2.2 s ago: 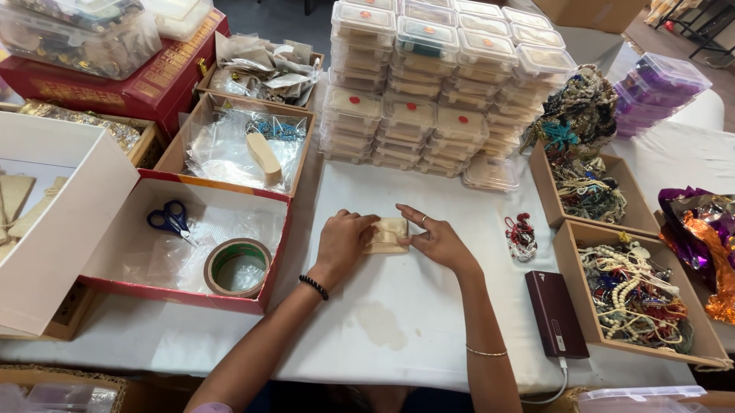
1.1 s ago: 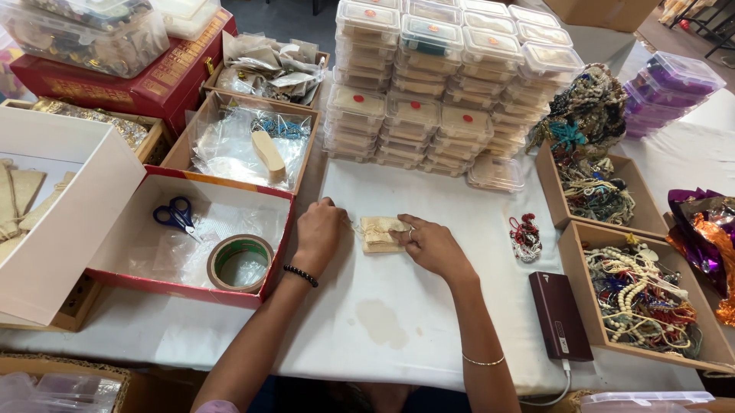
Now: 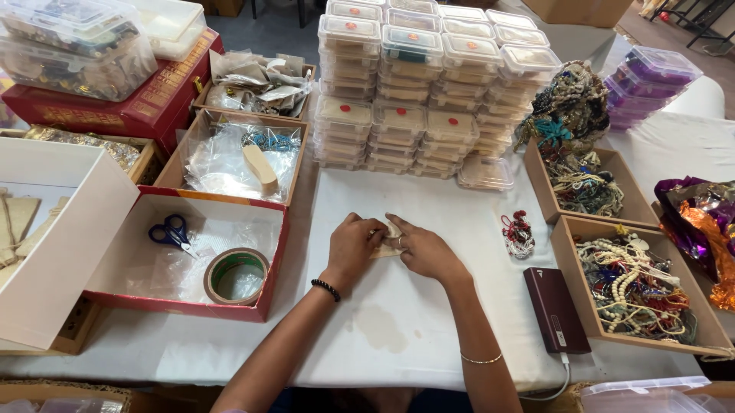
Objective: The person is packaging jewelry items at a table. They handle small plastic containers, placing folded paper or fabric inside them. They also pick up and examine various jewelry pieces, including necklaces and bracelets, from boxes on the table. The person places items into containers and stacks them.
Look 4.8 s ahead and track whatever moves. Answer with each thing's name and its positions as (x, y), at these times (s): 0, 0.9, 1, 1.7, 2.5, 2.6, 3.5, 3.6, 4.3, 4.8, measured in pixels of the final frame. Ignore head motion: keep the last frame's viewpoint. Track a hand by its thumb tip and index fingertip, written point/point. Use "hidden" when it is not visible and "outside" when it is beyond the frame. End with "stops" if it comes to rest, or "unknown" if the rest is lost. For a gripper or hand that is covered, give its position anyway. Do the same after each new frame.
beige drawstring pouch: (387, 239) (385, 220) (387, 220) (412, 214) (404, 224) (404, 224) (484, 204) (517, 206) (403, 242) (403, 267)
clear hinged plastic container: hidden hidden hidden hidden hidden hidden (382, 299) (420, 262) (386, 222) (393, 239)
left hand: (381, 232)/(383, 229) (372, 217)/(376, 212) (369, 212)/(380, 213) (371, 358)/(381, 330) outside outside (339, 339)/(342, 333) (383, 300)/(391, 293) (406, 284)/(380, 227) (403, 283)/(403, 243)
right hand: (408, 254)/(384, 244) (396, 236)/(399, 208) (394, 232)/(389, 215) (416, 208)/(413, 203) (413, 218)/(410, 211) (413, 218)/(409, 211) (490, 206)/(486, 197) (521, 209)/(516, 196) (406, 241)/(398, 231) (416, 257)/(429, 245)

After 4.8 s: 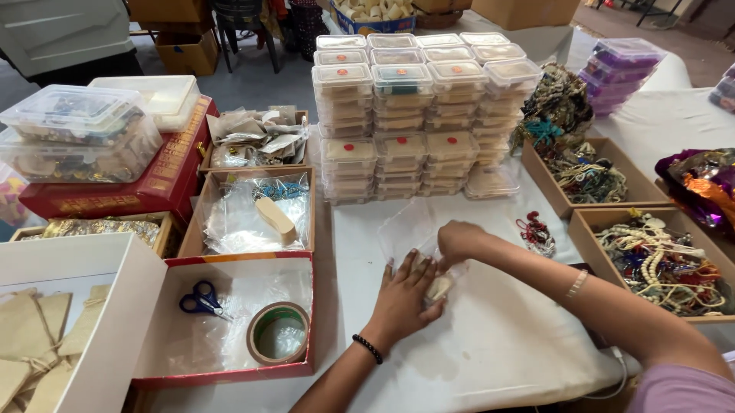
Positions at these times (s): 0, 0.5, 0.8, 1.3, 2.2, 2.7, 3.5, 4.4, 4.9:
beige drawstring pouch: (438, 287) (431, 278) (389, 247) (335, 224) stops
clear hinged plastic container: (423, 262) (431, 255) (392, 229) (346, 211) stops
small clear plastic bag: hidden hidden hidden hidden (304, 268) (419, 247) hidden hidden (341, 286)
left hand: (440, 302)/(431, 263) (441, 306)/(430, 268) (396, 280)/(392, 254) (380, 271)/(329, 253) (407, 272)/(406, 267) (397, 254)/(399, 247) (435, 277)/(431, 274) (424, 273)/(427, 263) (422, 266)/(407, 265)
right hand: (444, 274)/(453, 260) (453, 308)/(441, 297) (418, 277)/(403, 275) (342, 236)/(329, 229) (289, 278)/(285, 267) (409, 243)/(415, 239) (66, 271)/(72, 262) (536, 174)/(540, 169) (617, 258)/(611, 242)

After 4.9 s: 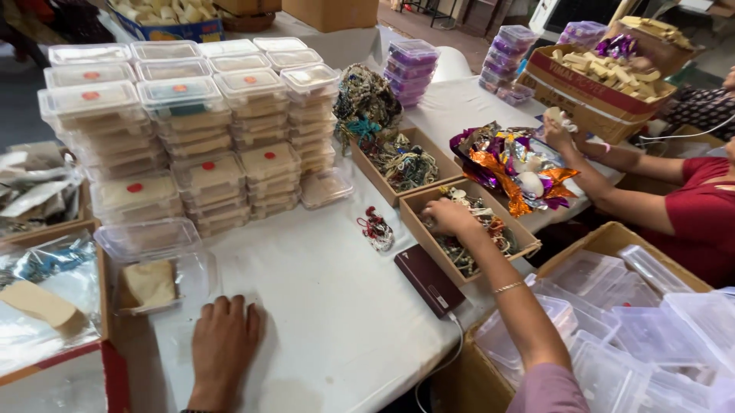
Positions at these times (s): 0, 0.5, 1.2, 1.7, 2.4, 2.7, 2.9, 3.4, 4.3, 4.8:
cream bead necklace: hidden (457, 203) (446, 183) (261, 217) (227, 259) (230, 301) (243, 311) (322, 279) (436, 233) hidden
left hand: (252, 306)/(236, 309) (246, 291)/(245, 278) (243, 303)/(241, 303) (220, 287)/(258, 277) (208, 294)/(236, 273) (215, 295)/(241, 276) (222, 292)/(241, 280) (245, 306)/(254, 295) (185, 374)/(178, 373) (191, 372)/(186, 364)
right hand: (433, 231)/(426, 218) (461, 212)/(459, 211) (454, 157)/(452, 157) (269, 186)/(265, 182) (230, 228)/(226, 215) (224, 257)/(217, 242) (225, 260)/(223, 250) (254, 271)/(236, 273) (435, 239)/(426, 231) (442, 201)/(443, 199)

